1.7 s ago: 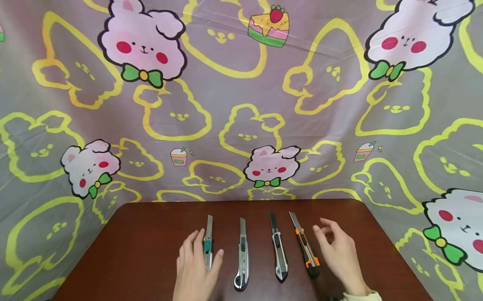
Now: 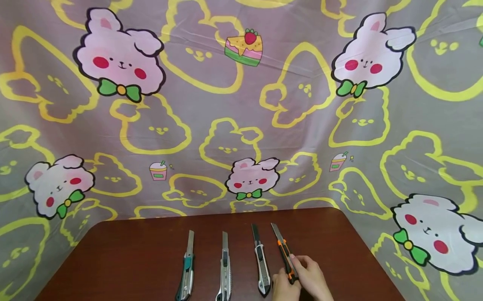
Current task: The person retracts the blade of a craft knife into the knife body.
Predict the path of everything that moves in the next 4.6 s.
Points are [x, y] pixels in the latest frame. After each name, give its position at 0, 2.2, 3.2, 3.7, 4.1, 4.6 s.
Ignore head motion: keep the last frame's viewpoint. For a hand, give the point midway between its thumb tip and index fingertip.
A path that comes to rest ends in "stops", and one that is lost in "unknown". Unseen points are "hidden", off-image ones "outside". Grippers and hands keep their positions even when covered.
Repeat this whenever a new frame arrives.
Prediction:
orange and black craft knife: [286, 255] [265, 267] [259, 272] stops
left hand: [296, 280] [266, 292] [262, 294] stops
right hand: [293, 258] [261, 255] [253, 256] stops

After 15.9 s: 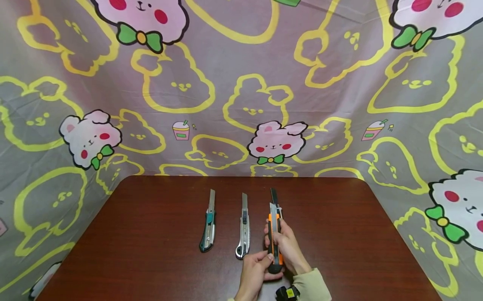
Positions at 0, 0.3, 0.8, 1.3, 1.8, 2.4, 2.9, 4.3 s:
orange and black craft knife: [275, 240] [275, 240] [273, 240] [273, 240] [272, 241] [272, 241] [274, 241] [287, 228]
right hand: [270, 230] [269, 230] [268, 231] [267, 231] [266, 231] [266, 232] [268, 232] [285, 228]

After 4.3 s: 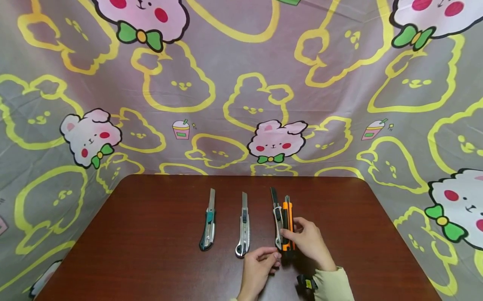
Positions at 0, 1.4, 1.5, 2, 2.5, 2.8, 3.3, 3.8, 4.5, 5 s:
orange and black craft knife: [288, 227] [314, 232] [313, 232] [311, 228] stops
left hand: [279, 253] [278, 240] [279, 241] [279, 243] [277, 242] [278, 241] [279, 239] [282, 243] [285, 246] [286, 245]
right hand: [285, 227] [312, 234] [312, 233] [298, 222] [282, 230] [283, 230] [282, 230] [280, 222] [279, 217] [278, 218]

